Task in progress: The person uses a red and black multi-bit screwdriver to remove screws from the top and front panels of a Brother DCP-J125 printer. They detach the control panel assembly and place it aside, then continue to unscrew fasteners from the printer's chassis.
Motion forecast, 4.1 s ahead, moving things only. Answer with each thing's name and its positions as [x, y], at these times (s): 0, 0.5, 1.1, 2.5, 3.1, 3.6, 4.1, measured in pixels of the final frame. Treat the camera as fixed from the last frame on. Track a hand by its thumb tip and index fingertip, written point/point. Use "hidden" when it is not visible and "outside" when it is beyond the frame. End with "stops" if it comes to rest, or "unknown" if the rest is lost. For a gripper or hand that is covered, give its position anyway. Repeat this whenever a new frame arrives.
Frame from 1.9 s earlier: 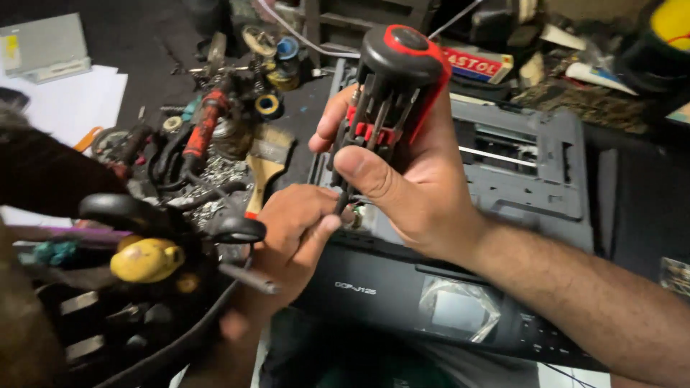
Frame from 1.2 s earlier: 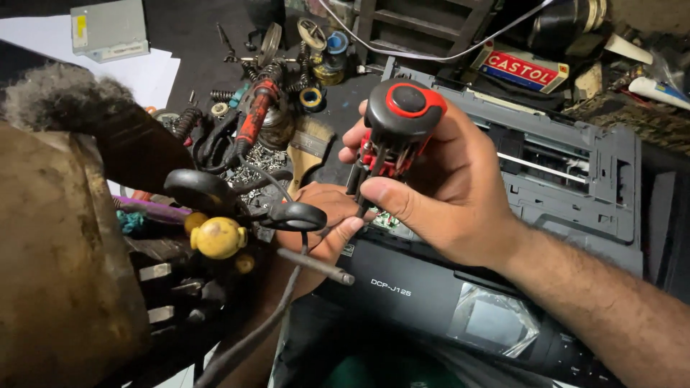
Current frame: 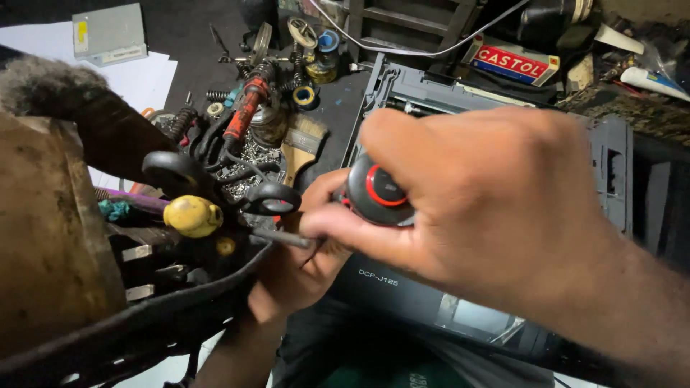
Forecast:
red and black multi-bit screwdriver: [375, 194] [375, 209] [354, 215] [374, 208] [350, 168] [348, 181] [365, 155]
left hand: [356, 224]/[366, 181] [352, 217]/[360, 198] [336, 217]/[340, 215] [331, 216]/[344, 196] [308, 198]/[323, 183] [313, 213]/[324, 181] [341, 217]/[347, 195]
right hand: [307, 225]/[420, 182] [358, 223]/[323, 192] [343, 215]/[380, 168] [369, 219]/[316, 210] [331, 211]/[304, 171] [307, 226]/[321, 129] [423, 190]/[334, 207]

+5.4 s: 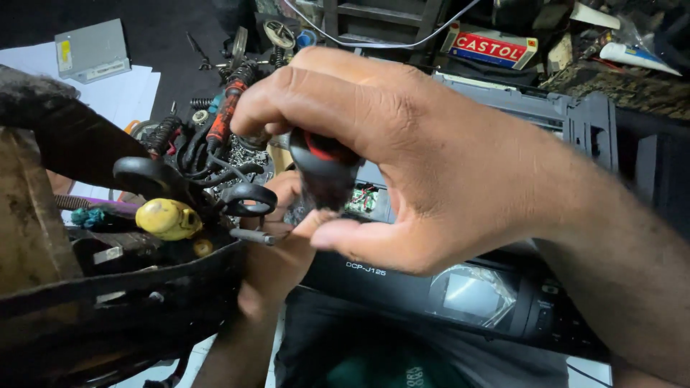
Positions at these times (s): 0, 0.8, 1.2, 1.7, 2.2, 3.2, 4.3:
red and black multi-bit screwdriver: [325, 167] [324, 147] [352, 150] [374, 123] [423, 90] hidden hidden
black DCP-J125 control panel: [451, 291] [451, 291] [451, 291] [451, 291] [451, 291] [451, 291] [513, 299]
left hand: [320, 208]/[320, 190] [343, 205]/[325, 178] [327, 195]/[321, 196] [352, 237]/[331, 202] [353, 219]/[333, 216] [390, 215]/[386, 212] [364, 323]/[388, 212]
right hand: [298, 225]/[243, 120] [276, 197]/[276, 133] [301, 226]/[253, 101] [336, 148]/[323, 99] [387, 101]/[379, 29] unknown

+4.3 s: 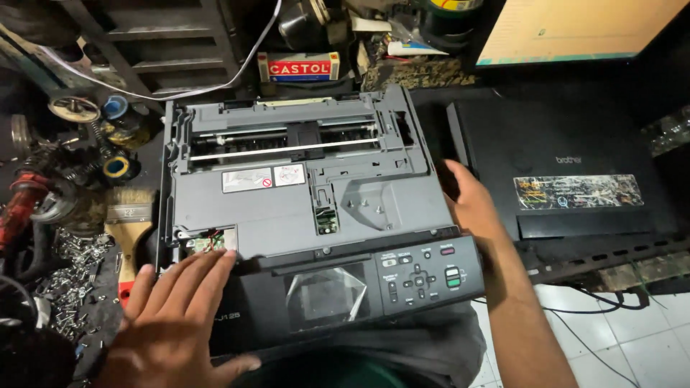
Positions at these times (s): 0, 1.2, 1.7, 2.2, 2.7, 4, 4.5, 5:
black DCP-J125 control panel: [321, 295] [318, 289] [299, 263] [275, 261] [261, 253] [205, 267] [232, 263] [215, 270]
left hand: [256, 368]/[229, 252] [238, 358]/[192, 275] [155, 285]/[159, 266] [143, 290]/[145, 261] [138, 280]/[139, 253] [77, 308]/[138, 254] [136, 291]/[140, 252] [125, 287]/[124, 258]
right hand: [434, 188]/[446, 159] [430, 308]/[407, 222] [426, 294]/[402, 205] [334, 297]/[339, 264] [332, 304]/[375, 313] [336, 301]/[351, 320] [348, 296]/[344, 296] [270, 313]/[264, 314]

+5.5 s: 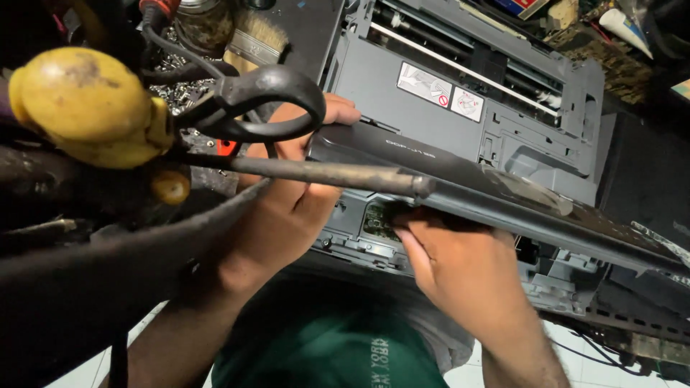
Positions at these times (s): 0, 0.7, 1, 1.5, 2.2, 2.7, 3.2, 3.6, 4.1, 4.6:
black DCP-J125 control panel: [496, 196] [474, 188] [422, 198] outside [664, 228] [684, 252] [688, 244] stops
gray Brother printer body: [464, 140] [464, 140] [464, 140] [464, 140] [464, 140] [464, 140] [465, 190] [448, 182] [440, 178] [447, 173]
left hand: [319, 156]/[350, 119] [332, 169]/[356, 119] [342, 222]/[295, 118] [354, 203]/[319, 106] [348, 204]/[316, 125] [323, 206]/[304, 127] [330, 273]/[319, 148] [285, 257]/[287, 159] [314, 284]/[319, 181] [307, 297]/[313, 185]
right hand: [403, 236]/[404, 223] [540, 249]/[634, 218] [628, 298]/[619, 256] outside outside outside outside/[669, 273] outside/[644, 262] [571, 238]/[570, 224] [561, 222]/[572, 194]

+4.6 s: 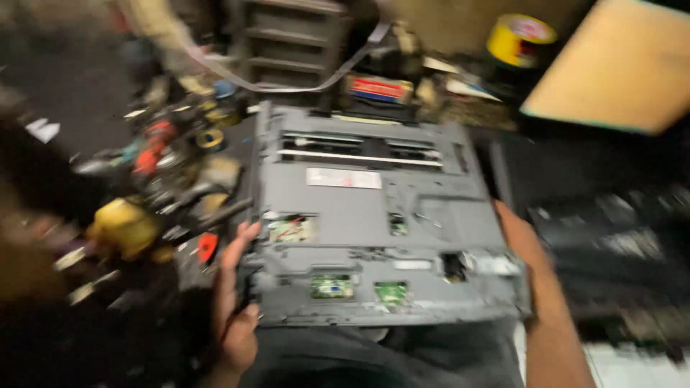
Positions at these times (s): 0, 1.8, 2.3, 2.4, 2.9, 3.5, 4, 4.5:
red and black multi-bit screwdriver: hidden [630, 223] [619, 234] [617, 230] [639, 266] [648, 258] [680, 255] [678, 254]
gray Brother printer body: [379, 213] [368, 200] stops
right hand: [496, 227]/[495, 203] [644, 240]/[632, 209] [630, 271]/[627, 241] [613, 267]/[595, 249] [607, 294]/[589, 250] [625, 283]/[622, 243] outside/[678, 255] [682, 285]/outside

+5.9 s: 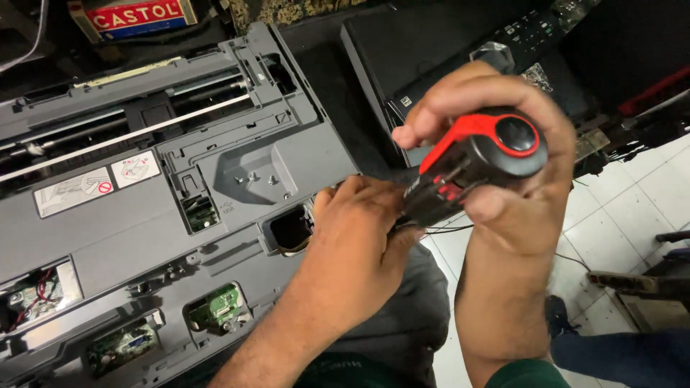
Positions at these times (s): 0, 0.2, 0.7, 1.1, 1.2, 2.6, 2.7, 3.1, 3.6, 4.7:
red and black multi-bit screwdriver: [469, 167] [464, 170] [486, 185] [484, 178] [462, 175] [503, 205] [513, 215] [538, 218] [532, 177] outside
left hand: [418, 231]/[419, 211] [424, 228]/[402, 215] [424, 230]/[414, 221] [419, 229]/[419, 216] [421, 230]/[412, 216] [404, 248]/[383, 247] [404, 246]/[387, 246] [381, 244]/[388, 237] [260, 202]/[280, 191] [214, 320]/[218, 304]
right hand: [473, 201]/[448, 100] [476, 248]/[474, 33] [448, 246]/[513, 69] [479, 232]/[509, 74] [453, 232]/[505, 70] [513, 232]/[477, 104] [529, 252]/[508, 119] [600, 253]/[573, 154] [634, 220]/[570, 144] unknown

